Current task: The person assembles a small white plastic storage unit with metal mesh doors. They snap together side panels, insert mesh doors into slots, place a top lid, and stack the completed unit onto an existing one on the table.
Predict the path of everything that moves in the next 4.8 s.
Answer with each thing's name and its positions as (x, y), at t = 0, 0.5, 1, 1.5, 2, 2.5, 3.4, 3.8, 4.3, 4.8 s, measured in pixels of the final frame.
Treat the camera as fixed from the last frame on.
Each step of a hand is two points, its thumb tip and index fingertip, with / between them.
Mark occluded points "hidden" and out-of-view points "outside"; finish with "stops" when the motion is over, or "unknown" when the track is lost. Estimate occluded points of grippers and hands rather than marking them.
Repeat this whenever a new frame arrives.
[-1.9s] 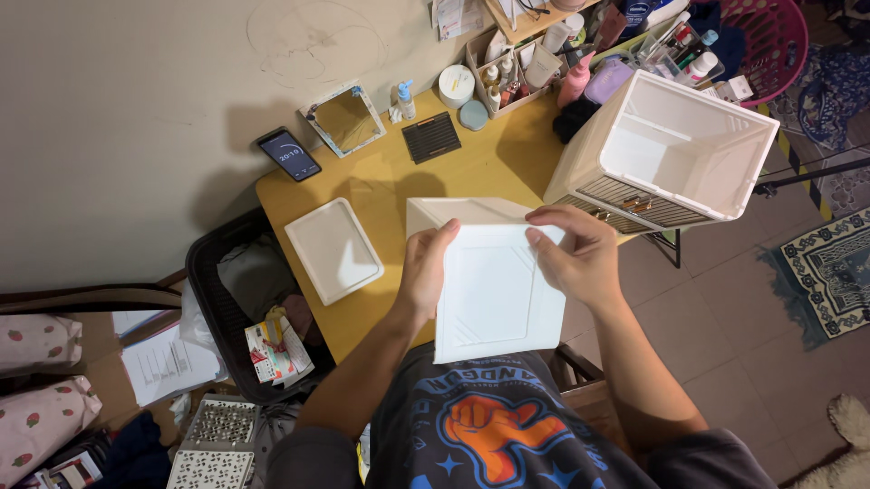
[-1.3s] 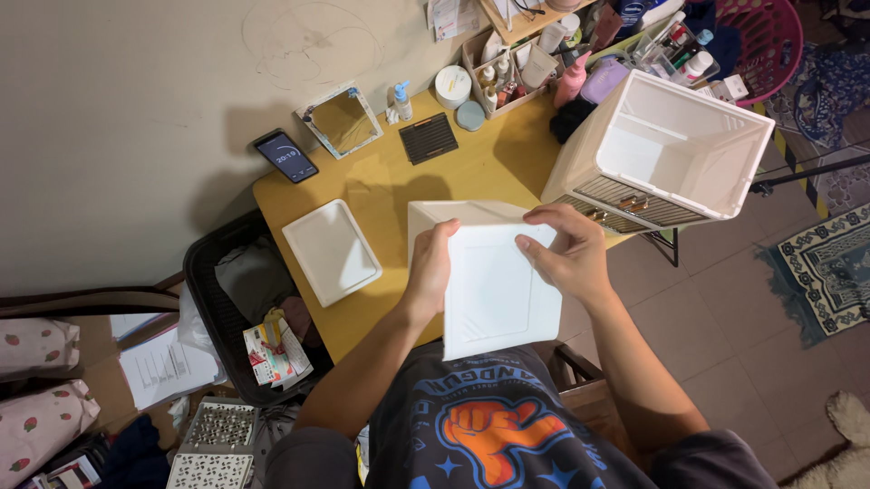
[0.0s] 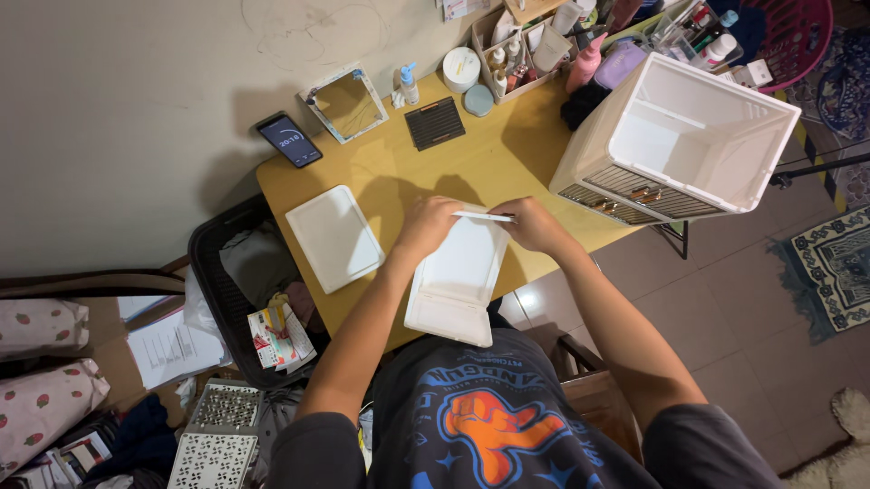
white plastic storage unit frame: (458, 276) (473, 268) (470, 261) (477, 261) (478, 261) (469, 265) (479, 261) (474, 263) (473, 264) (505, 210)
left hand: (462, 218)/(463, 206) (445, 219)/(446, 215) (439, 219)/(438, 217) (442, 216)/(442, 208) (440, 217)/(441, 209) (441, 219)/(440, 211) (463, 208)/(461, 197) (478, 211)/(469, 202) (458, 221)/(473, 228) (483, 219)/(509, 222)
right hand: (499, 225)/(490, 214) (483, 214)/(479, 207) (486, 221)/(490, 202) (446, 275)/(458, 274) (447, 272)/(454, 274) (454, 271)/(465, 270) (509, 242)/(514, 221) (501, 232)/(500, 223) (486, 270)/(485, 249) (560, 223)/(541, 206)

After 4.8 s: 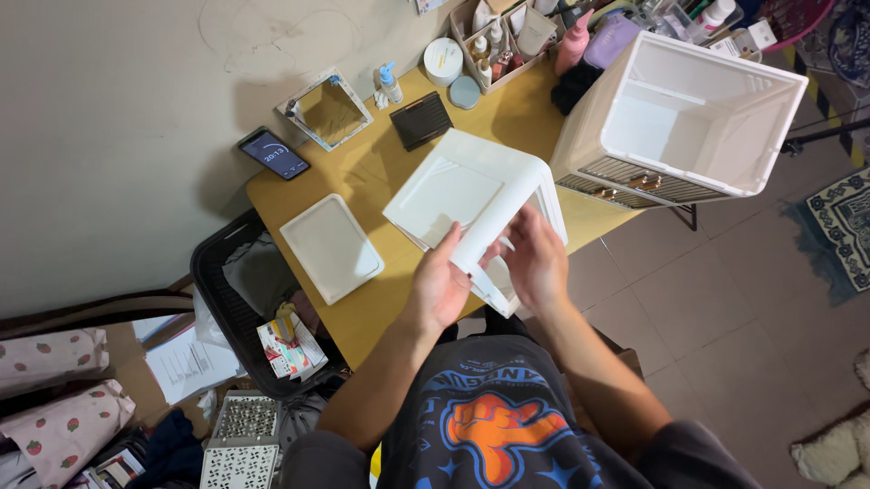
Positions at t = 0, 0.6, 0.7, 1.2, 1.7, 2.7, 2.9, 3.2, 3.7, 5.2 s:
white plastic storage unit frame: (476, 215) (476, 216) (478, 211) (474, 208) (486, 207) (488, 236) (487, 226) (497, 225) (493, 204) (510, 239)
left hand: (453, 227)/(481, 226) (459, 243)/(472, 234) (464, 245)/(474, 232) (442, 227)/(463, 223) (458, 228)/(481, 228) (483, 265)/(497, 257) (493, 284)/(494, 288) (472, 243)/(482, 256) (477, 191)/(481, 211) (439, 160)/(433, 194)
right hand: (532, 223)/(513, 208) (513, 218)/(501, 219) (509, 218)/(502, 220) (504, 225)/(492, 219) (477, 265)/(470, 258) (510, 179)/(489, 187) (524, 144)/(504, 152) (511, 162)/(494, 151) (487, 267)/(472, 259) (499, 274)/(481, 274)

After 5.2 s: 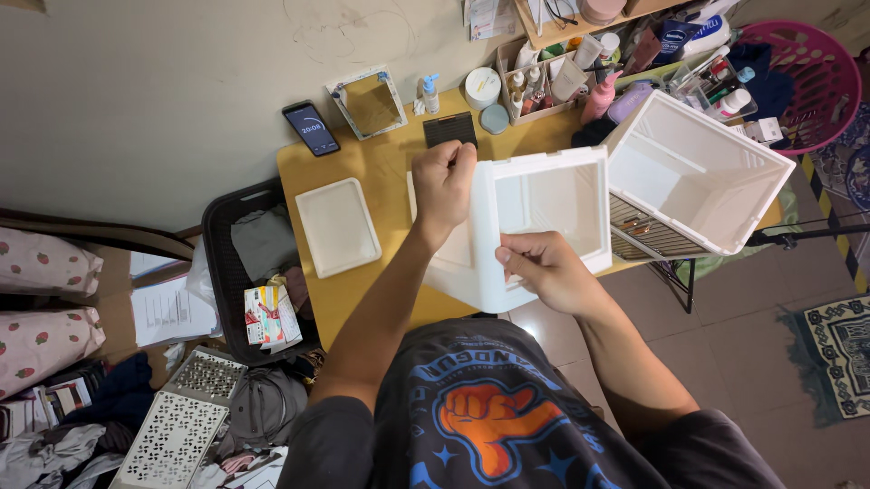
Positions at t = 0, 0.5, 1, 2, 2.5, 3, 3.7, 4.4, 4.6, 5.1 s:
white plastic storage unit frame: (514, 228) (507, 228) (517, 236) (515, 232) (498, 228) (487, 227) (536, 190) (542, 189) (539, 183) (555, 168)
left hand: (470, 144)/(457, 173) (480, 146)/(467, 175) (481, 159)/(467, 184) (483, 195)/(470, 212) (479, 200)/(463, 218) (481, 192)/(469, 216) (502, 269)/(453, 178) (507, 273)/(472, 205) (490, 252)/(463, 177) (495, 283)/(460, 212)
right hand: (497, 257)/(481, 255) (494, 280)/(482, 258) (492, 284)/(483, 266) (511, 242)/(498, 238) (506, 228)/(498, 241) (504, 221)/(498, 241) (648, 148)/(601, 145) (563, 225)/(583, 165) (548, 218)/(578, 173) (471, 255)/(476, 228)

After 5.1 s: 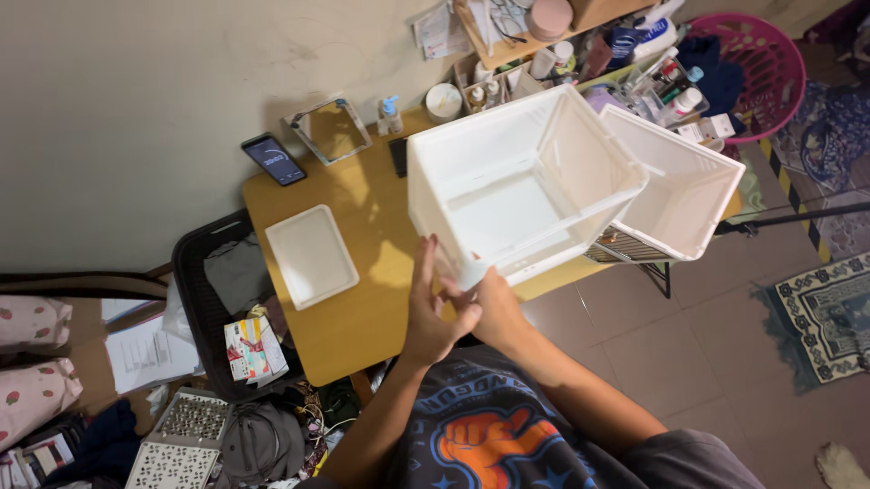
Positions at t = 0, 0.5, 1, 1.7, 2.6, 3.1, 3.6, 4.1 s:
white plastic storage unit frame: (519, 187) (498, 206) (439, 251) (447, 258) (454, 261) (452, 251) stops
dark slatted door with copper handle: (398, 156) (398, 156) (398, 156) (398, 156) (398, 156) (398, 156) (398, 156) (416, 159)
left hand: (472, 309)/(430, 239) (434, 291)/(431, 277) (406, 310)/(403, 290) (448, 311)/(448, 299) (422, 273)/(429, 261) (398, 218)/(400, 217) (402, 175)/(398, 177) (404, 183)/(402, 182)
right hand: (446, 282)/(449, 253) (431, 318)/(413, 281) (394, 340)/(373, 299) (467, 273)/(499, 239) (482, 260)/(482, 222) (486, 232)/(509, 204) (452, 179)/(449, 160) (443, 175)/(440, 172)

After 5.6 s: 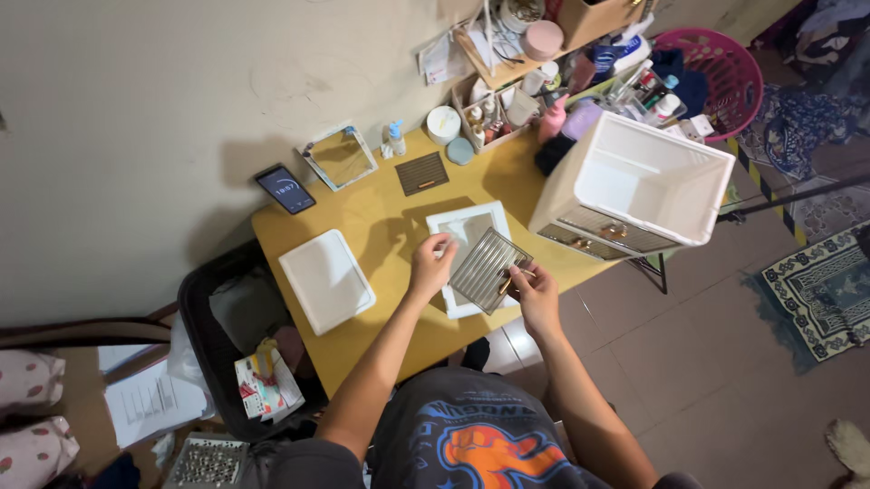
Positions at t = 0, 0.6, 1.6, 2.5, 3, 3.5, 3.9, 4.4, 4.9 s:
white plastic storage unit frame: (470, 255) (468, 248) (483, 270) stops
dark slatted door with copper handle: (489, 270) (522, 278) (487, 287) (470, 271) stops
left hand: (454, 245)/(450, 238) (449, 274)/(442, 265) (425, 296)/(417, 295) (453, 240)/(468, 221) stops
right hand: (515, 270)/(511, 268) (547, 277)/(543, 277) (500, 279)/(502, 276) (486, 265)/(493, 263) (483, 260)/(489, 259) (482, 261)/(489, 259) (481, 263)/(488, 260) (480, 254)/(489, 253) (476, 257)/(486, 253)

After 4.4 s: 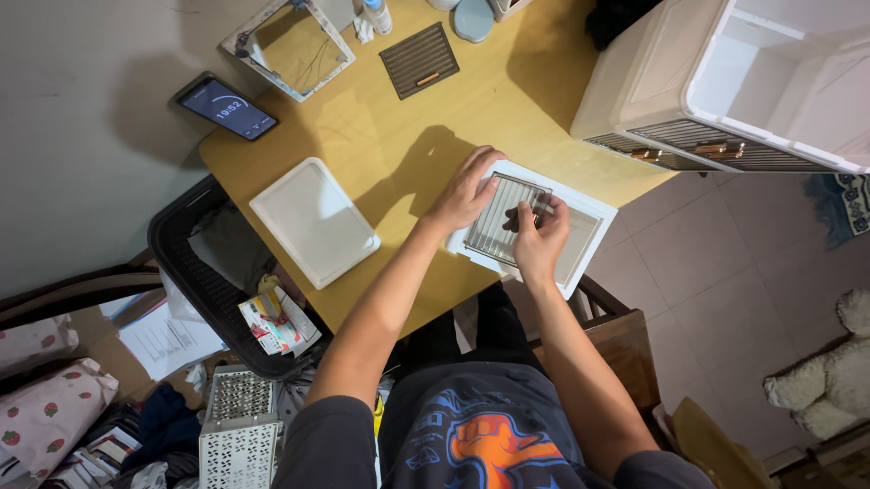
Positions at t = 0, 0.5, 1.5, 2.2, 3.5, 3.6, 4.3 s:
white plastic storage unit frame: (533, 227) (531, 228) (522, 225) (523, 227) (523, 222) (521, 219) (485, 230)
dark slatted door with copper handle: (507, 220) (507, 221) (501, 218) (502, 222) (468, 197) (458, 199) (445, 172)
left hand: (495, 180)/(500, 157) (494, 178)/(498, 159) (451, 248)/(462, 239) (457, 243)/(467, 246) (451, 236)/(462, 228) (449, 235)/(459, 228) (410, 212)/(418, 213)
right hand: (523, 200)/(536, 197) (518, 204)/(531, 197) (493, 228)/(507, 217) (493, 230)/(507, 221) (445, 229)/(478, 193) (443, 233)/(472, 192) (527, 225)/(532, 201)

